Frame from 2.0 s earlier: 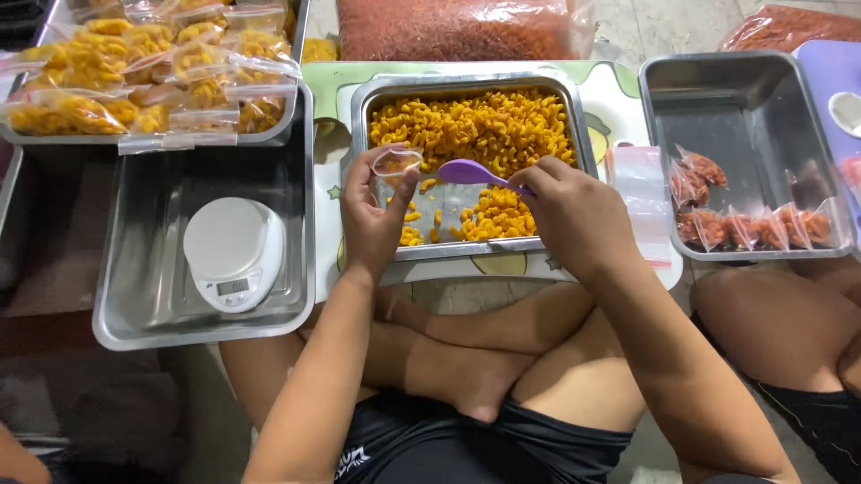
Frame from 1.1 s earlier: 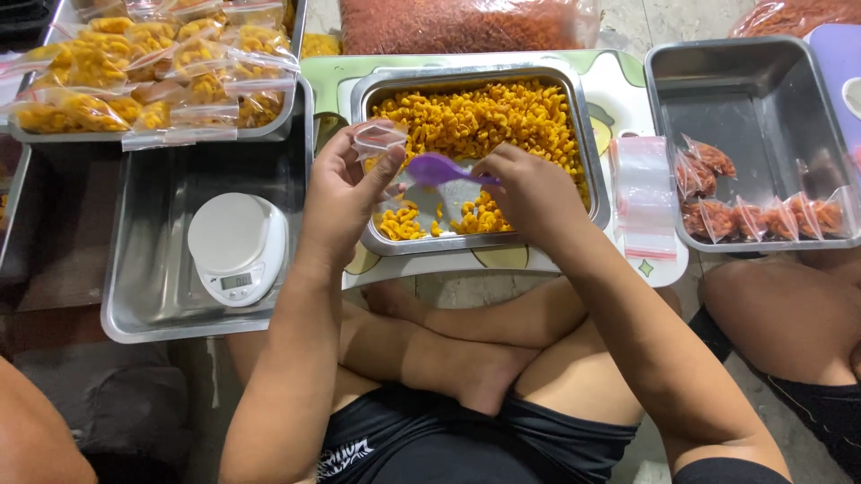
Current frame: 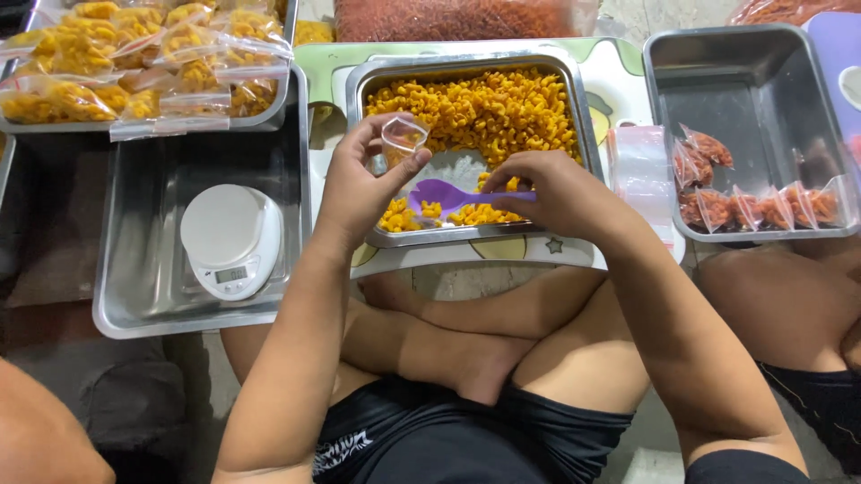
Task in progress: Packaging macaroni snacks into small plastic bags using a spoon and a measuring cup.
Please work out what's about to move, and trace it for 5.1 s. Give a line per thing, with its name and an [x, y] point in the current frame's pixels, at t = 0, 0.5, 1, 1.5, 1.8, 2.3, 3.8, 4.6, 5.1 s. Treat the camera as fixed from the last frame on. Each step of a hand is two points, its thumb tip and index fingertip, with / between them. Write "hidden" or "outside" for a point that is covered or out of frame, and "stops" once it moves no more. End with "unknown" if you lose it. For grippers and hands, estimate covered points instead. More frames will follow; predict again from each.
purple plastic spoon: [476, 199] [521, 120] [517, 120] [441, 154] [456, 182] [516, 169] [469, 202] [510, 125] [556, 173]
small clear zip bag of macaroni: [402, 142] [435, 152] [422, 146] [395, 113] [397, 114] [423, 149] [386, 130] [436, 160] [424, 161]
left hand: [432, 153]/[409, 118] [471, 170]/[440, 129] [447, 140]/[438, 129] [411, 100]/[406, 93] [418, 120]/[411, 94] [455, 159]/[426, 140] [408, 110]/[397, 111] [458, 157]/[450, 154] [456, 156]/[436, 148]
right hand: [490, 204]/[487, 194] [545, 139]/[539, 119] [542, 137]/[534, 122] [449, 159]/[443, 149] [471, 185]/[458, 179] [542, 176]/[530, 163] [493, 207]/[485, 199] [530, 135]/[531, 130] [569, 185]/[568, 172]

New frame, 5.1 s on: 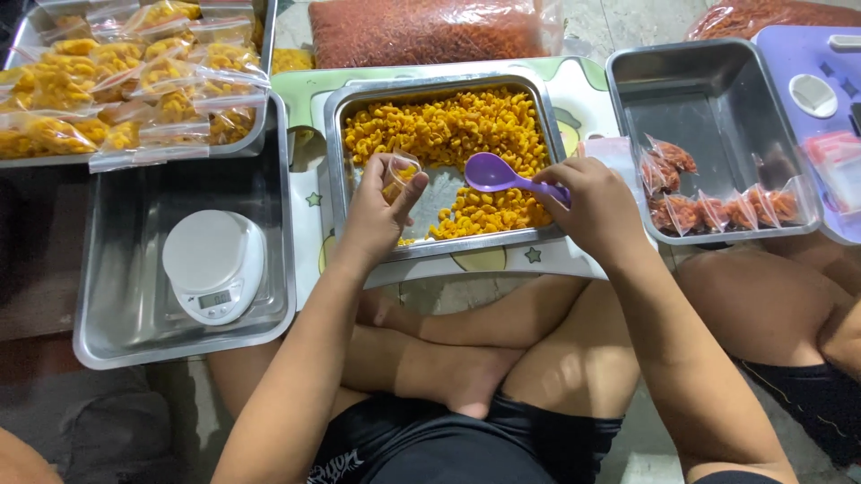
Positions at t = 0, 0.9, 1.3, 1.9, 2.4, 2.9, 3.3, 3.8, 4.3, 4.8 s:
purple plastic spoon: [525, 184] [543, 186] [543, 186] [543, 186] [543, 186] [543, 186] [543, 186] [522, 183] [454, 199] [458, 210]
small clear zip bag of macaroni: [398, 179] [417, 179] [424, 174] [433, 169] [418, 161] [432, 177] [423, 184] [375, 170] [358, 159] [373, 169]
left hand: [428, 172]/[409, 165] [429, 204]/[417, 166] [441, 206]/[424, 160] [440, 201]/[427, 161] [426, 188]/[407, 162] [410, 180]/[422, 159] [453, 204]/[432, 164] [413, 177]/[375, 144] [385, 157]/[363, 132] [408, 172]/[386, 135]
right hand: [539, 195]/[538, 182] [447, 178]/[450, 172] [457, 163]/[458, 153] [451, 164]/[463, 139] [437, 194]/[436, 185] [452, 171]/[446, 167] [443, 188]/[430, 185] [530, 196]/[532, 179] [468, 199]/[466, 198] [479, 211]/[480, 209]

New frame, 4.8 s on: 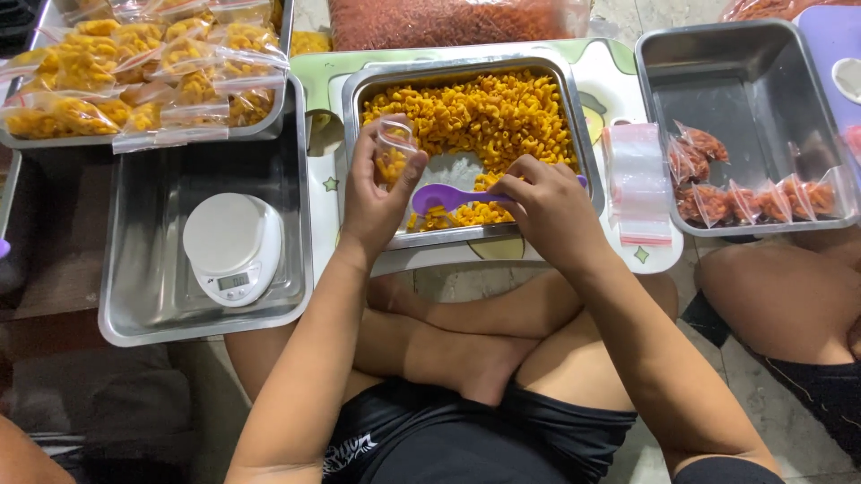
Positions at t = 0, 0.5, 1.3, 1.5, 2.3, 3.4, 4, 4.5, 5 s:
purple plastic spoon: [478, 196] [493, 194] [515, 142] [488, 151] [491, 203] [484, 160] [537, 157] [550, 177] [555, 179]
small clear zip bag of macaroni: [391, 152] [410, 160] [431, 177] [428, 178] [402, 160] [423, 180] [420, 180] [423, 170] [430, 181]
left hand: [427, 155]/[405, 117] [437, 169]/[417, 138] [460, 189]/[440, 159] [455, 189]/[436, 159] [424, 165]/[410, 140] [449, 187]/[433, 161] [439, 182]/[432, 174] [443, 180]/[431, 159] [453, 194]/[435, 163]
right hand: [497, 198]/[499, 195] [515, 202]/[514, 190] [546, 157]/[546, 143] [523, 162]/[519, 152] [518, 211]/[515, 199] [517, 172]/[511, 163] [556, 180]/[558, 159] [568, 190]/[570, 170] [445, 198]/[443, 165]

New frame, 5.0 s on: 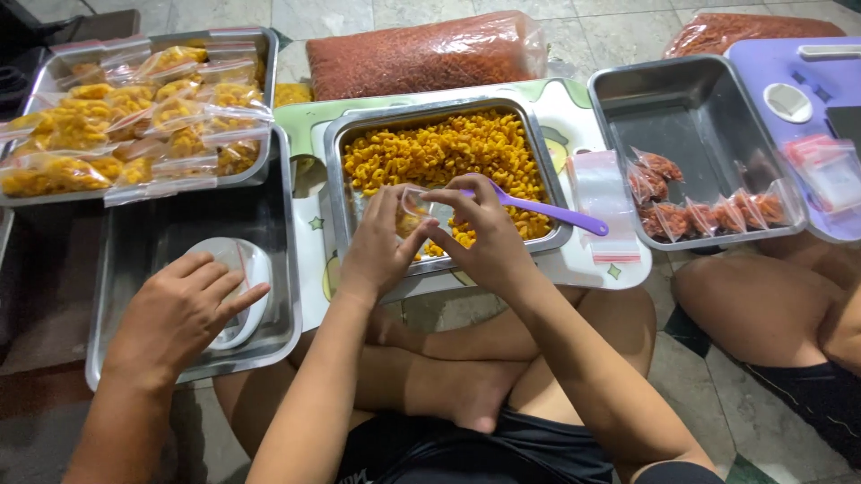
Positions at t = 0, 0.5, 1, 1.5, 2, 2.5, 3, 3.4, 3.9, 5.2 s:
small clear zip bag of macaroni: [414, 214] [420, 216] [412, 214] [398, 201] [224, 251] [207, 275] [204, 279] [205, 279] [205, 279] [433, 216]
left hand: [436, 225]/[418, 197] [428, 215]/[429, 205] [413, 204]/[414, 206] [399, 194]/[400, 191] [210, 243]/[205, 242] [191, 265]/[189, 268] [170, 269]/[154, 256] [136, 287]/[124, 270] [157, 282]/[140, 267] [468, 238]/[425, 180]
right hand: [430, 228]/[425, 198] [440, 213]/[431, 189] [486, 337]/[497, 334] [463, 341]/[454, 330] [461, 343]/[452, 335] [462, 315]/[456, 310] [470, 312]/[466, 309] [473, 317]/[469, 313] [475, 322]/[471, 318] [423, 250]/[436, 173]

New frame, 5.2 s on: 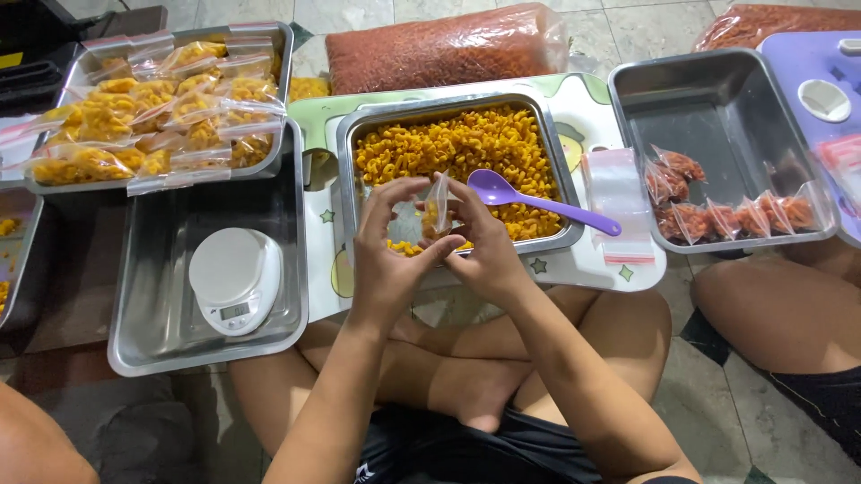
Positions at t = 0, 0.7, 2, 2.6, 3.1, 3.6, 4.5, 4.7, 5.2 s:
purple plastic spoon: [541, 203] [530, 201] [458, 232] [494, 203] [465, 170] [486, 167] [482, 221] [485, 220] [487, 226]
small clear zip bag of macaroni: [435, 212] [389, 193] [379, 189] [405, 202] [414, 208] [404, 206] stops
left hand: [465, 235]/[424, 177] [423, 194]/[353, 137] [401, 192]/[355, 142] [435, 204]/[390, 154] [439, 210]/[401, 162] [429, 200]/[396, 162] stops
right hand: [423, 246]/[438, 170] [546, 215]/[553, 199] [476, 233]/[468, 224] [514, 210]/[510, 196] [490, 182]/[482, 169] [510, 182]/[504, 166] [504, 227]/[499, 213] [508, 227]/[502, 211] [511, 232]/[505, 216]

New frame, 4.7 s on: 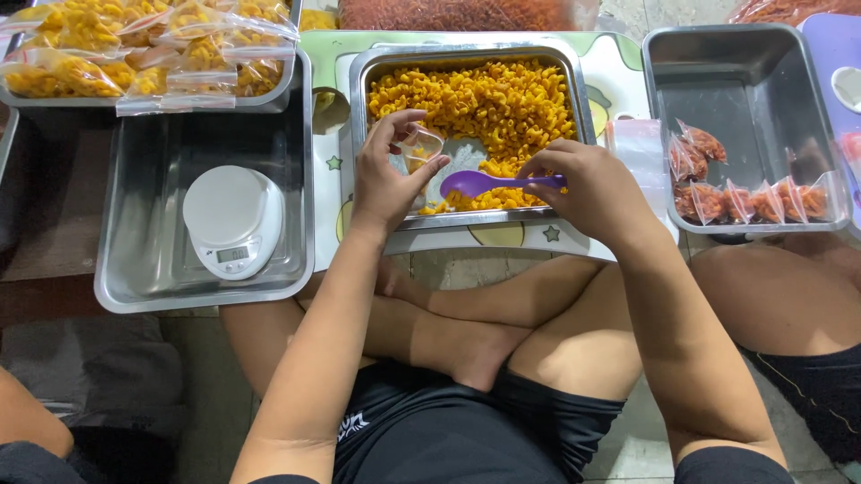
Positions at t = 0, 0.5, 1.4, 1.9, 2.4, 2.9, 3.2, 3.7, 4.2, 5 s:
purple plastic spoon: [504, 181] [506, 188] [525, 129] [486, 120] [529, 129] [559, 168] [556, 168] [553, 170] [553, 171] [561, 180]
small clear zip bag of macaroni: [420, 153] [421, 155] [425, 158] [426, 163] [428, 168] [428, 165] [430, 163] [430, 165] [426, 176] [426, 173]
left hand: [449, 157]/[424, 111] [451, 157]/[424, 111] [452, 165]/[427, 118] [456, 171]/[421, 123] [454, 168]/[429, 119] [456, 169]/[432, 122] [461, 173]/[436, 122] [458, 174]/[435, 122] [450, 164]/[439, 136] [467, 192]/[428, 112]
right hand: [529, 191]/[525, 173] [531, 196]/[527, 179] [544, 145]/[547, 128] [508, 137]/[511, 122] [546, 149]/[546, 131] [576, 181]/[579, 167] [573, 184]/[576, 171] [571, 185]/[574, 173] [571, 184]/[575, 170] [440, 186]/[443, 174]

